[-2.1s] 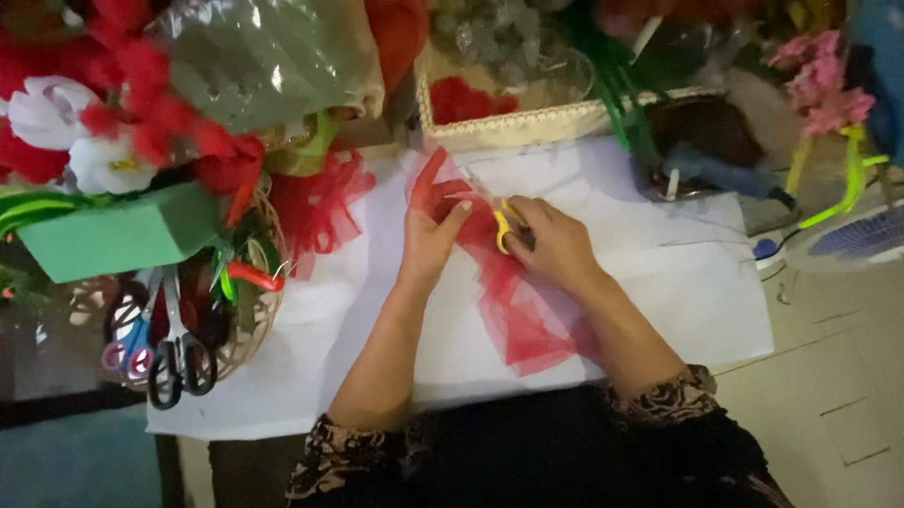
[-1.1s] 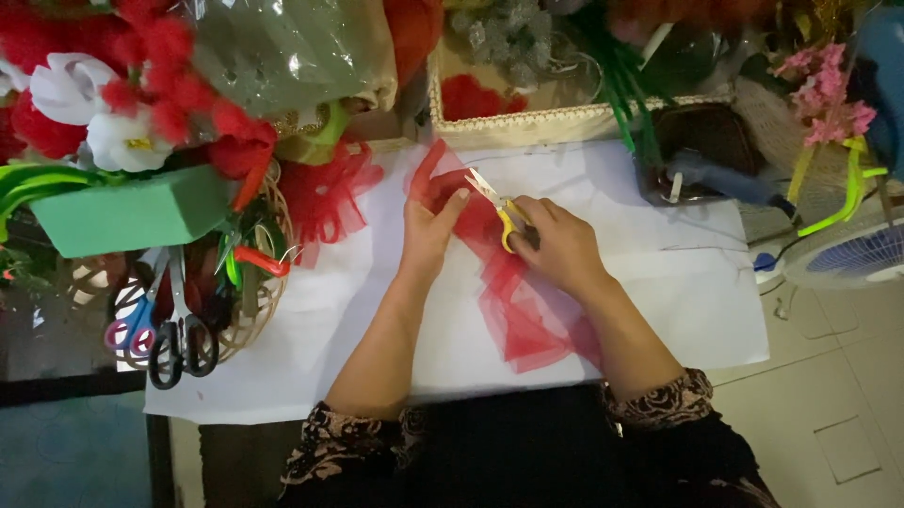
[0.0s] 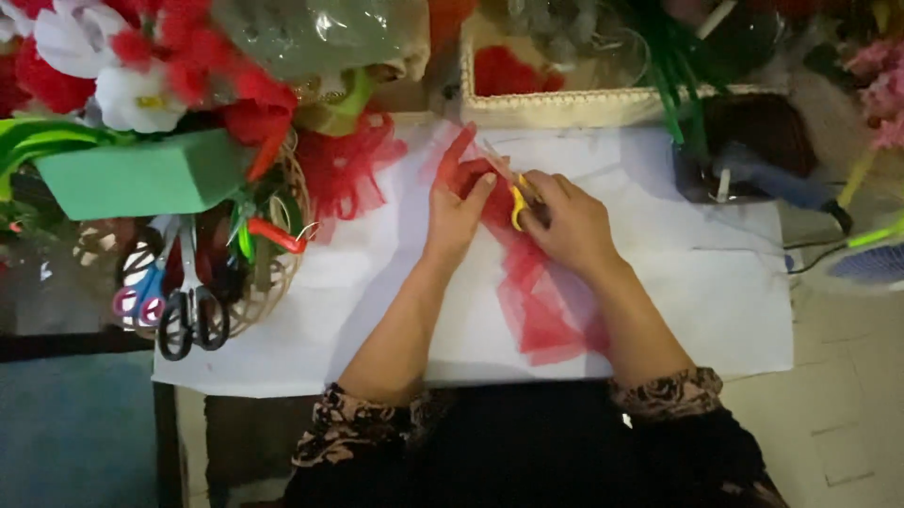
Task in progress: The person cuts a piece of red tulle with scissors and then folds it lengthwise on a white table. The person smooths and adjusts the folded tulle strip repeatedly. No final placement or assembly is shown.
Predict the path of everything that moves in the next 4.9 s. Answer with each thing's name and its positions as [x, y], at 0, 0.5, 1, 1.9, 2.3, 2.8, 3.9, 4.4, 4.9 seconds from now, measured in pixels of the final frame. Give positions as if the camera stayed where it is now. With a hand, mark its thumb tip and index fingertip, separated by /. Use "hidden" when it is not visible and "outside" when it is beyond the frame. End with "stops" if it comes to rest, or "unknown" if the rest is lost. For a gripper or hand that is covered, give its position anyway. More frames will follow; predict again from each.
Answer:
left hand: [494, 176]/[465, 125] [473, 164]/[469, 135] [497, 176]/[468, 125] [509, 184]/[482, 130] [513, 183]/[480, 122] [456, 155]/[464, 124] [468, 166]/[440, 115] [482, 166]/[434, 114] [490, 173]/[436, 115]
right hand: [521, 216]/[525, 177] [523, 218]/[529, 180] [533, 220]/[540, 181] [532, 219]/[540, 184] [534, 214]/[544, 179] [533, 221]/[541, 183] [532, 216]/[544, 183] [528, 222]/[538, 186] [528, 224]/[536, 187]

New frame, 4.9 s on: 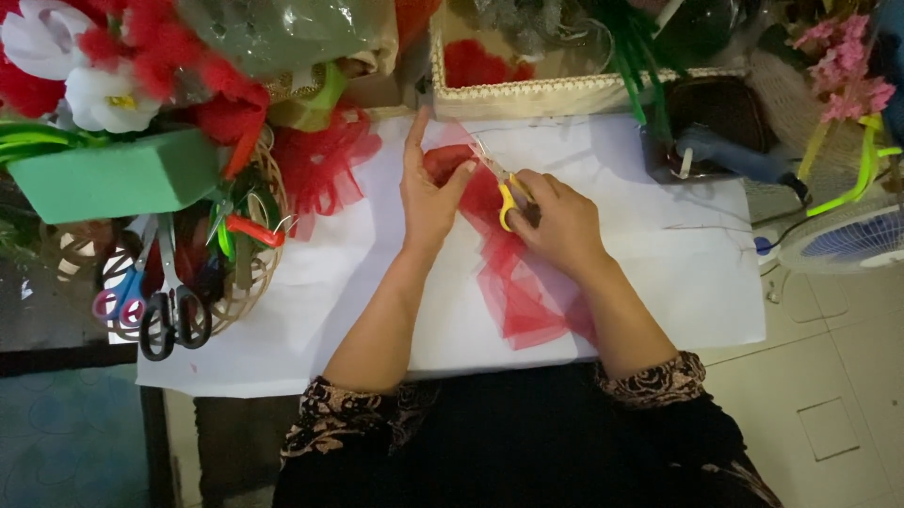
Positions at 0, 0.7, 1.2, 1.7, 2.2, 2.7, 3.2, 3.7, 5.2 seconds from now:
yellow-handled scissors: [507, 188] [512, 185] [516, 183] [516, 182] [517, 179] [517, 180] [552, 172] [567, 169] [583, 195]
long red tulle strip: [500, 248] [502, 247] [503, 245] [504, 245] [503, 244] [503, 245] [503, 231] [504, 236] [467, 176]
left hand: [471, 166]/[416, 109] [476, 173]/[427, 108] [477, 176]/[433, 110] [485, 182]/[450, 112] [490, 190]/[461, 113] [484, 191]/[457, 116] [402, 138]/[364, 95] [436, 161]/[436, 141] [487, 208]/[493, 190]
right hand: [511, 217]/[518, 179] [513, 213]/[521, 177] [519, 209]/[523, 176] [516, 209]/[525, 173] [518, 204]/[528, 172] [519, 205]/[528, 172] [566, 194]/[567, 171] [588, 185]/[591, 177] [587, 123]/[560, 121]

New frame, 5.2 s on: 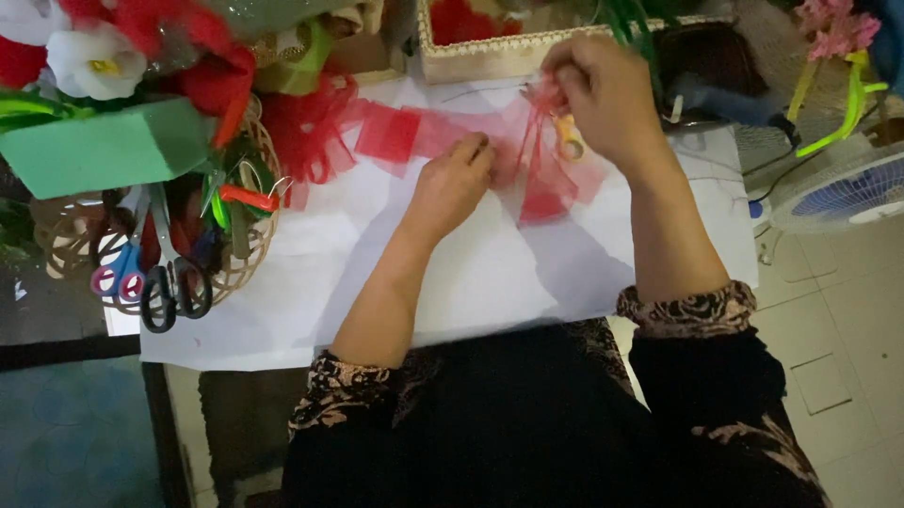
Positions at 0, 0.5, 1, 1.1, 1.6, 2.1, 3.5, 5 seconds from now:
long red tulle strip: [459, 141] [475, 182] [479, 218] [484, 216] [496, 281] [439, 269] [468, 246] [472, 248]
bunched red tulle piece: [544, 124] [527, 87] [509, 49] [480, 100] [479, 106] [462, 113] stops
left hand: [480, 173]/[485, 154] [473, 225]/[483, 216] [497, 287]/[497, 278] [494, 265]/[488, 235] [456, 294]/[445, 259] [367, 255]/[353, 238] [376, 267]/[369, 251] [402, 270]/[403, 247]

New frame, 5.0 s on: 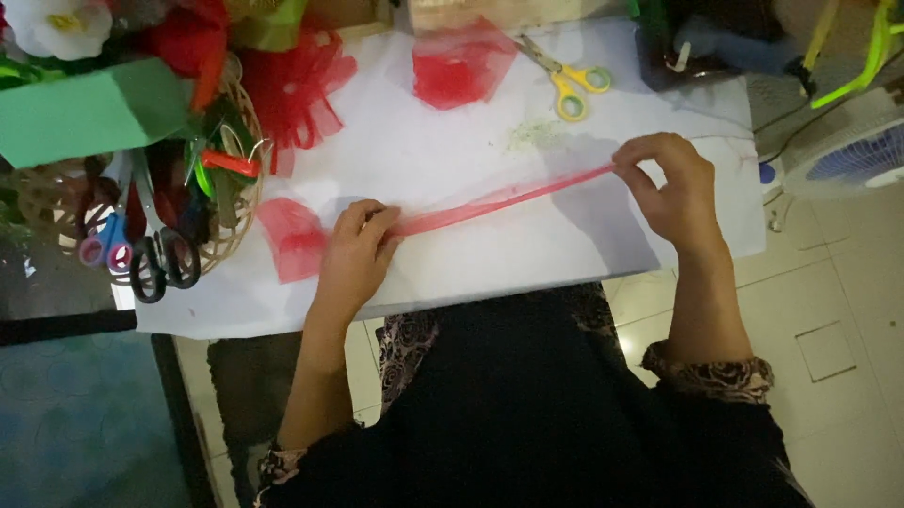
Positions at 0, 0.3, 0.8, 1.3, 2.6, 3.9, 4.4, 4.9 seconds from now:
left hand: [395, 238]/[396, 213] [390, 240]/[393, 234] [391, 251]/[399, 244] [375, 236]/[372, 218] [533, 213]/[549, 193] [408, 244]/[415, 240] [404, 230]/[411, 218] [404, 232]/[404, 212]
right hand: [619, 162]/[618, 160] [618, 193]/[615, 191] [618, 203]/[616, 203] [615, 195]/[610, 194] [609, 146]/[606, 149] [631, 195]/[630, 195] [620, 174]/[626, 176] [618, 173]/[626, 174]

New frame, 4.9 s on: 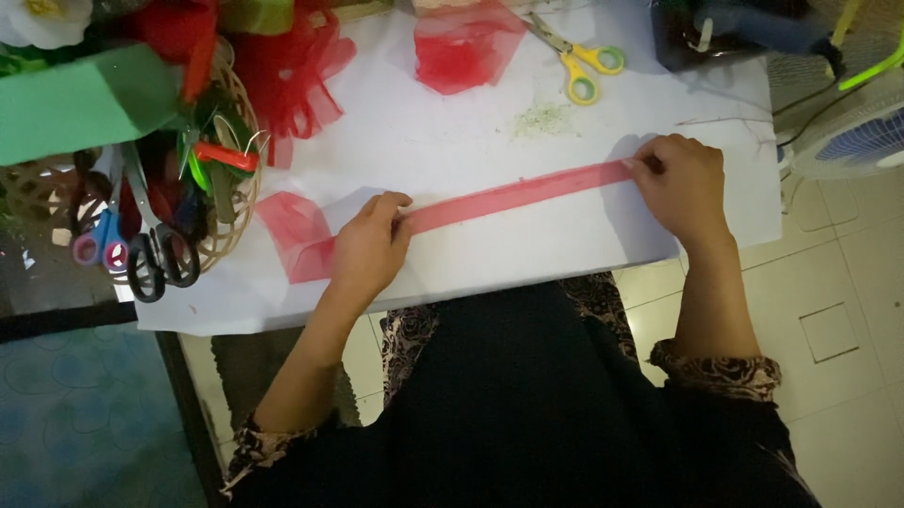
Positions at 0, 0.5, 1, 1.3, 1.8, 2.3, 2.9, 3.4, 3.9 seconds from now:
long red tulle strip: [477, 205] [480, 203] [469, 207] [464, 211] [456, 209] [457, 211] [510, 214] [505, 213] [512, 200]
left hand: [407, 225]/[406, 204] [410, 226]/[403, 196] [480, 252]/[476, 221] [508, 259]/[485, 215] [494, 256]/[467, 216] [519, 261]/[490, 220] [360, 245]/[362, 216] [309, 229]/[287, 214] [303, 224]/[297, 214]
right hand: [628, 160]/[636, 161] [639, 159]/[648, 147] [638, 166]/[654, 160] [621, 174]/[640, 171] [599, 184]/[616, 177] [607, 188]/[616, 185] [720, 175]/[722, 166] [567, 202]/[575, 178] [620, 185]/[630, 181]

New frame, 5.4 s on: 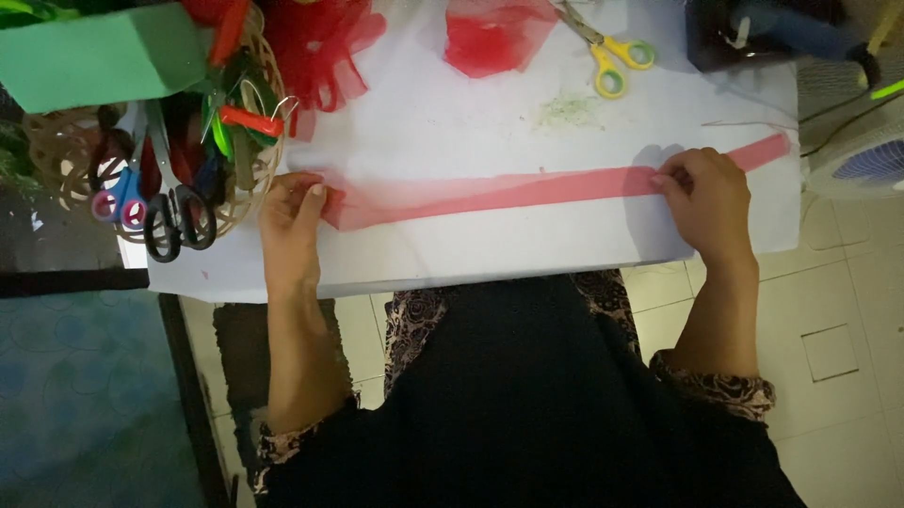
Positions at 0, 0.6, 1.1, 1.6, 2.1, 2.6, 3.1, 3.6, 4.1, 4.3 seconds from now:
left hand: [317, 187]/[319, 181] [325, 215]/[320, 196] [331, 210]/[328, 204] [327, 208]/[331, 205] [290, 202]/[300, 203] [288, 215]/[315, 217] [277, 201]/[302, 212] [286, 209]/[288, 206] [322, 230]/[303, 211] [346, 208]/[341, 190]
right hand: [660, 179]/[663, 178] [664, 179]/[669, 179] [678, 173]/[681, 173] [620, 188]/[622, 172] [611, 186]/[620, 173] [613, 186]/[621, 173] [605, 186]/[611, 171] [590, 185]/[598, 171] [565, 183]/[559, 168] [560, 182]/[560, 171]

